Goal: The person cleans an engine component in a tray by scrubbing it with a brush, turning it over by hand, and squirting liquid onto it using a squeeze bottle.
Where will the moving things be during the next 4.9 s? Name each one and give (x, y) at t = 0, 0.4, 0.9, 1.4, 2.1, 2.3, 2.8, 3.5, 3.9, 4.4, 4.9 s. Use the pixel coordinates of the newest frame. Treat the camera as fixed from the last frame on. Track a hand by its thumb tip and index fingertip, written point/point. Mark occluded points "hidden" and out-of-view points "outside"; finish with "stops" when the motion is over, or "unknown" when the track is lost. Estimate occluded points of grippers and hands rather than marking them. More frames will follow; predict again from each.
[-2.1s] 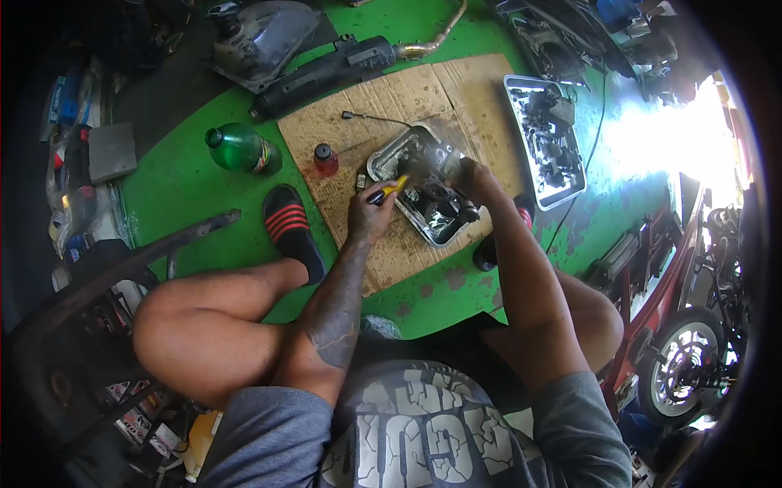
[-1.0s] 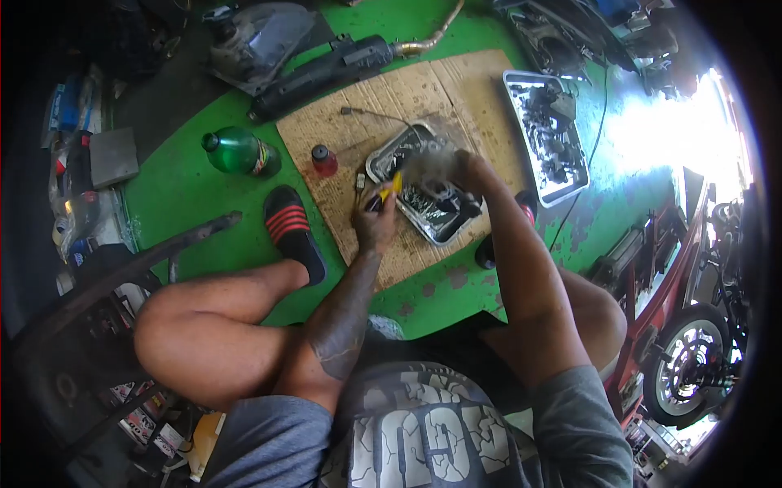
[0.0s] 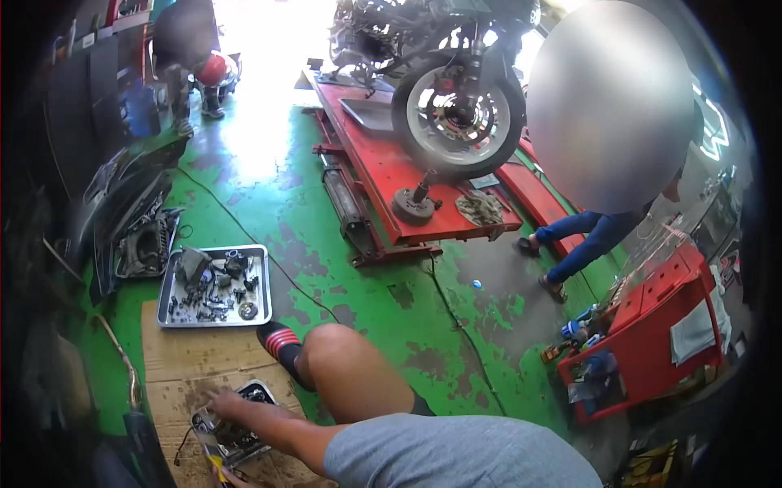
yellow and black handled brush: (217, 465) (203, 457) (191, 440) (223, 459) (228, 458) (218, 461) (222, 455) (205, 444) (205, 438) (204, 432) (203, 445)
metal engine cylinder head: (226, 427) (223, 423) (220, 422) (219, 425) (243, 426) stops
left hand: (224, 462)/(215, 457) (206, 460)/(202, 456) (193, 439)/(192, 436) (230, 461)/(225, 458) (233, 460)/(229, 458) (223, 460)/(220, 458) (225, 458)/(220, 453) (210, 444)/(207, 441) (204, 437)/(204, 437) (206, 436)/(204, 434) (211, 449)/(208, 444)
right hand: (218, 412)/(211, 406) (235, 412)/(214, 401) (233, 416)/(211, 399) (226, 424)/(210, 406) (232, 413)/(245, 401) (233, 411)/(250, 401) (231, 414)/(245, 401) (231, 412)/(243, 404) (232, 416)/(240, 404) stops

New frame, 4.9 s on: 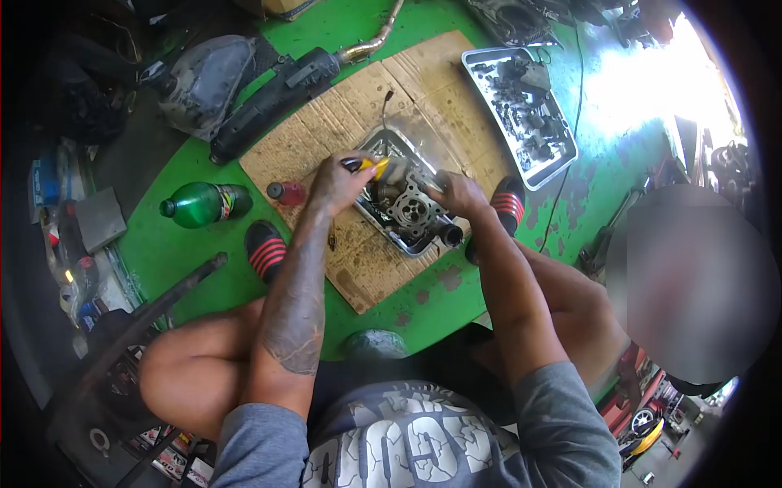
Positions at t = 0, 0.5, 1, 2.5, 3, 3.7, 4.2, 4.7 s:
yellow and black handled brush: (374, 166) (375, 183) (373, 185) hidden (358, 205) (357, 195) (364, 196) (354, 191)
metal engine cylinder head: (413, 205) (419, 203) (420, 195) (438, 212) (420, 196) (419, 201) (423, 196) (413, 186)
left hand: (374, 179)/(378, 171) (375, 184)/(380, 176) (372, 196)/(376, 186) (390, 200)/(388, 203) (347, 195)/(352, 204) (363, 184)/(363, 183) (365, 200)/(359, 193) (359, 198)/(354, 192)
right hand: (426, 191)/(439, 184) (428, 181)/(436, 172) (429, 188)/(441, 166) (420, 222)/(428, 202) (407, 232)/(437, 185) (410, 197)/(415, 186) (411, 223)/(427, 181) (409, 224)/(431, 174)

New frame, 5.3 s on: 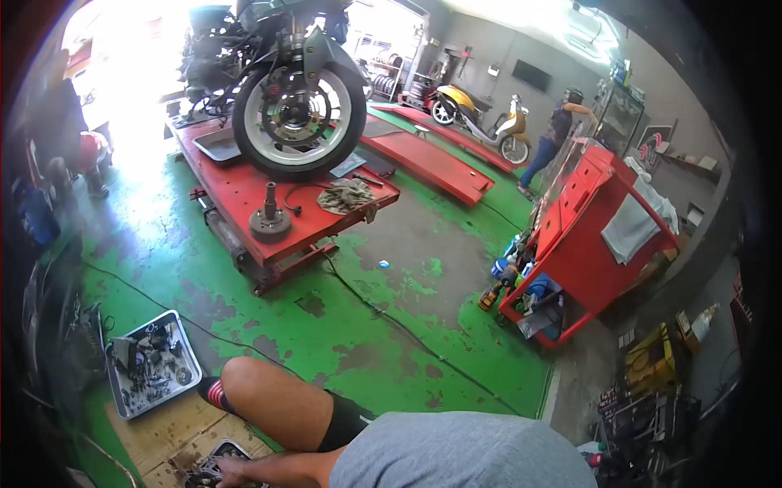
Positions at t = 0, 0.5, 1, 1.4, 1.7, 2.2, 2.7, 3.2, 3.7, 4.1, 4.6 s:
metal engine cylinder head: (213, 471) (211, 473) (223, 477) (230, 486) (234, 482) (234, 476) (229, 476) (220, 477) stops
left hand: (215, 478)/(214, 477) (214, 480)/(212, 478) outside outside outside outside outside outside outside outside (209, 485)/(211, 487)
right hand: (225, 486)/(221, 465) (216, 483)/(216, 470) (217, 484)/(221, 475) (217, 484)/(228, 475) (225, 486)/(231, 473) (219, 472)/(226, 471) (205, 464)/(217, 468) (194, 463)/(208, 471) (200, 463)/(212, 470) stops

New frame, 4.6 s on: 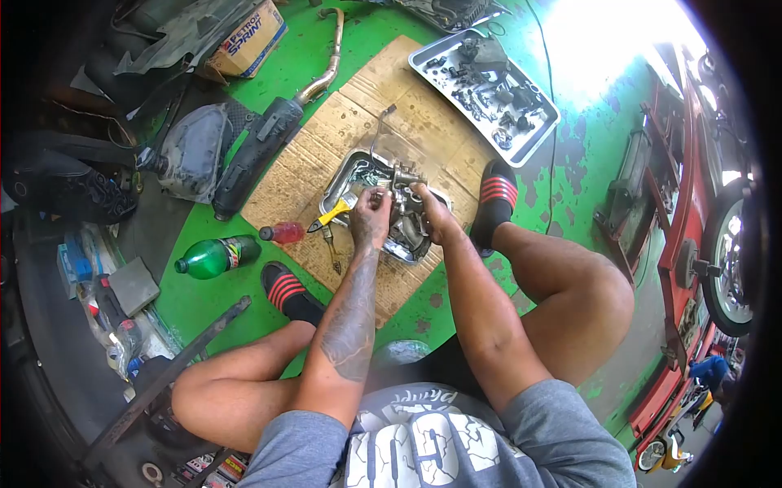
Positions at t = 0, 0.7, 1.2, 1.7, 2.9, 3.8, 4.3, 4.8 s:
metal engine cylinder head: (404, 205) (401, 204) (401, 203) (400, 201) (389, 199) stops
left hand: (386, 194)/(381, 194) (381, 182)/(382, 187) (379, 182)/(380, 186) (379, 181)/(380, 188) (374, 195)/(360, 186) (387, 212)/(360, 198) (386, 214)/(358, 196) (393, 215)/(363, 195)
right hand: (411, 186)/(402, 198) (408, 178)/(402, 193) (407, 177)/(400, 190) (405, 175)/(400, 189) (401, 184)/(405, 207) (398, 199)/(399, 192) (386, 213)/(416, 183) (399, 229)/(416, 179)

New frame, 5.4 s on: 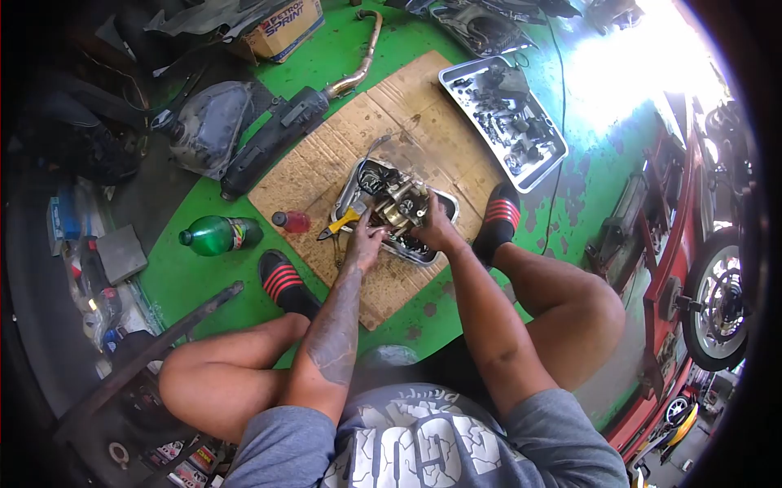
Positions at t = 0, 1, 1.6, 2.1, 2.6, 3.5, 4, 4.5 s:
small red squeeze bottle: (291, 221) (359, 227) (360, 232) (355, 223) (357, 219) (397, 218) (410, 220) (394, 227)
left hand: (383, 232)/(365, 210) (343, 244)/(341, 210) (350, 245)/(342, 225) (342, 228)/(339, 219) (337, 226)/(335, 217) (378, 226)/(376, 209) (388, 228)/(389, 208) (378, 235)/(381, 209)
right hand: (413, 232)/(430, 187) (417, 232)/(440, 200) (401, 223)/(390, 203) (385, 225)/(388, 203) (385, 223)/(391, 203) (416, 219)/(437, 194) (403, 182)/(404, 180) (417, 179)/(406, 179)

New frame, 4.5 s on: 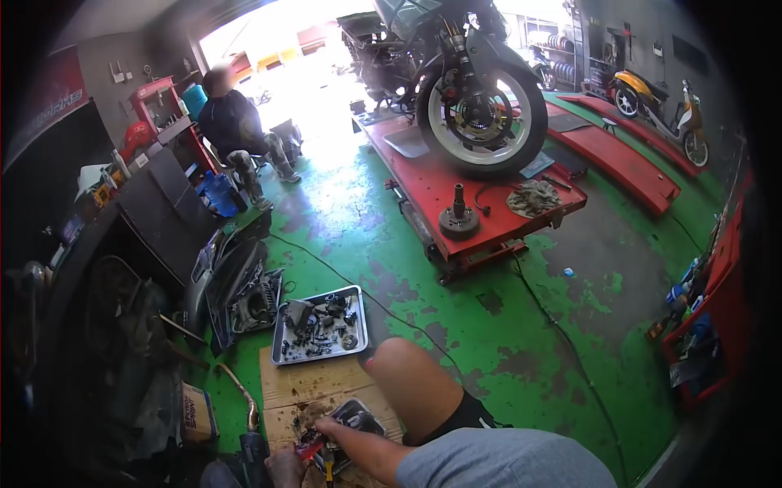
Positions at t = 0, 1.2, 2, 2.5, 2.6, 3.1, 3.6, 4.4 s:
metal engine cylinder head: (320, 437) (320, 441) (326, 439) (330, 433) (334, 431) (337, 430) (336, 432) (333, 436)
small red squeeze bottle: (308, 451) (298, 457) (312, 466) (327, 458) (326, 456) (316, 451) (318, 448) (303, 447)
left hand: (308, 461)/(294, 452) (299, 469)/(287, 461) (307, 472)/(307, 472) (331, 468)/(318, 466) (331, 465)/(316, 462) (322, 463)/(307, 459) (324, 461)/(310, 457) (302, 458)/(295, 457)
right hand: (313, 420)/(314, 424) (310, 440)/(308, 444) (321, 433)/(318, 431) (333, 415)/(330, 413) (340, 411)/(337, 407) (352, 419)/(342, 409) (348, 429)/(334, 416) (341, 432)/(328, 416)

